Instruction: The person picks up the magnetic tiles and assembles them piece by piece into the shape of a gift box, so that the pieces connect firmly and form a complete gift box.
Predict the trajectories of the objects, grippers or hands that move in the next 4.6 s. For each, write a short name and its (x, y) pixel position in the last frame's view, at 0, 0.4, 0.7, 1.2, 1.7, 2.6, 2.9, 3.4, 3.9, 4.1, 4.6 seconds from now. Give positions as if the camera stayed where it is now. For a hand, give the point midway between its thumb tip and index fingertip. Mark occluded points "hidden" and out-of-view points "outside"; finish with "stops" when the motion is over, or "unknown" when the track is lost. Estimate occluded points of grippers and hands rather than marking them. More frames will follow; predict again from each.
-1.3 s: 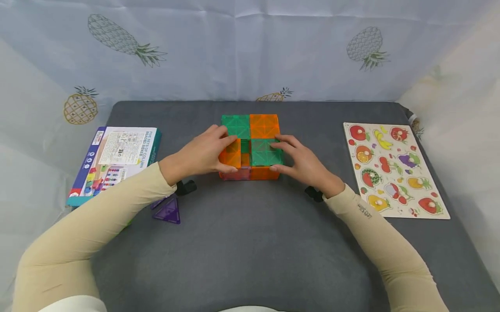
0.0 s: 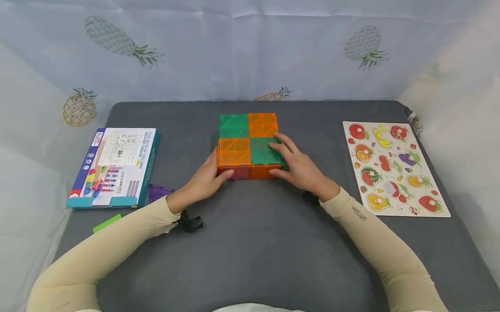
purple triangle tile: (159, 192) hidden hidden hidden (202, 226) (200, 186) (226, 135) (233, 131) stops
purple triangle tile: (169, 214) (169, 214) (169, 211) (208, 223) (215, 227) (253, 172) (267, 132) stops
left hand: (227, 159) (188, 185) (172, 203) (203, 219) (204, 230) (206, 185) (227, 134) (234, 131) (226, 149) (229, 149) (231, 149)
right hand: (270, 159) (255, 164) (215, 209) (201, 223) (212, 224) (253, 177) (268, 135) (267, 131) (274, 140) stops

